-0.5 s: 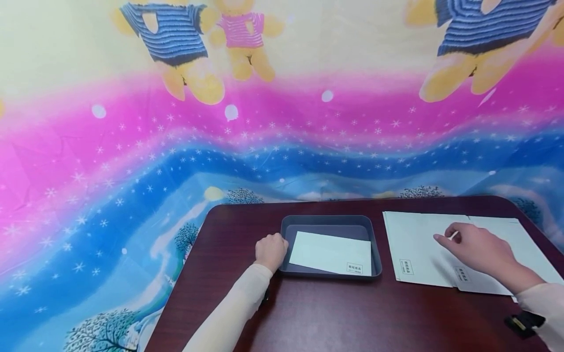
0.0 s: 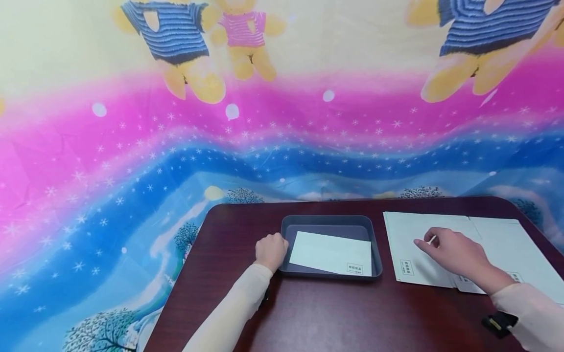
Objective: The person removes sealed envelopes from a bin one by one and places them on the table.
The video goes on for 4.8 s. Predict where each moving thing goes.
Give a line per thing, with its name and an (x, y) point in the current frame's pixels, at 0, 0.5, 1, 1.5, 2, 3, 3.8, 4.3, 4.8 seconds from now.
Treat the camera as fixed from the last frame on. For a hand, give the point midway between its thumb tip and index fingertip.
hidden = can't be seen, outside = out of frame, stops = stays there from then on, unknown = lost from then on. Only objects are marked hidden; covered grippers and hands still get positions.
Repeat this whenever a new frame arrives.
right hand: (423, 245) (396, 246) (378, 248) (362, 246) (353, 246) stops

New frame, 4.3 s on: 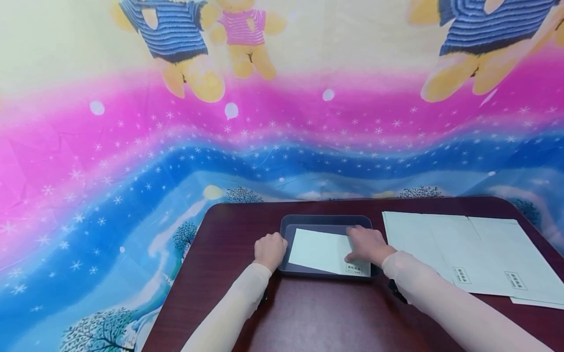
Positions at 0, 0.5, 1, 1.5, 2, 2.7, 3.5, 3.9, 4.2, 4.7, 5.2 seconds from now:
pale green envelope: (330, 252) (330, 252) (330, 252) (328, 249) (332, 245) (335, 243) (347, 237) (352, 235) (361, 232) (375, 225) (388, 228)
right hand: (349, 250) (349, 245) (348, 239) (347, 236) (350, 231) (356, 230) (371, 227) (379, 224) (388, 221) (405, 218) (419, 221)

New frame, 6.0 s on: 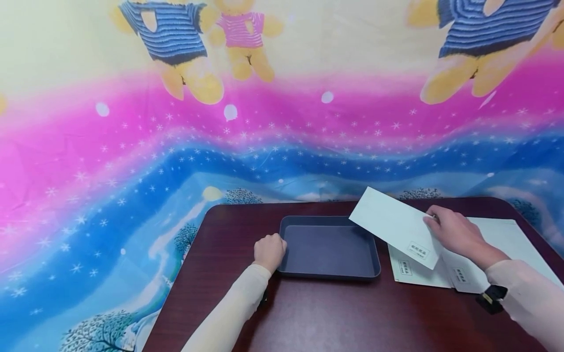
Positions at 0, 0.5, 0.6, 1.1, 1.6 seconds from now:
pale green envelope: (397, 227) (407, 229) (409, 230) (420, 233) (429, 233)
right hand: (429, 220) (441, 224) (443, 224) (457, 226) (469, 228)

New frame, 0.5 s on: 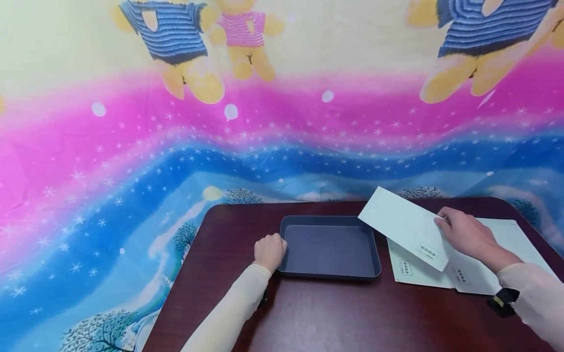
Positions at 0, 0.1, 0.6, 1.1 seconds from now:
pale green envelope: (407, 227) (409, 228) (420, 231) (429, 231)
right hand: (441, 222) (443, 222) (457, 224) (468, 226)

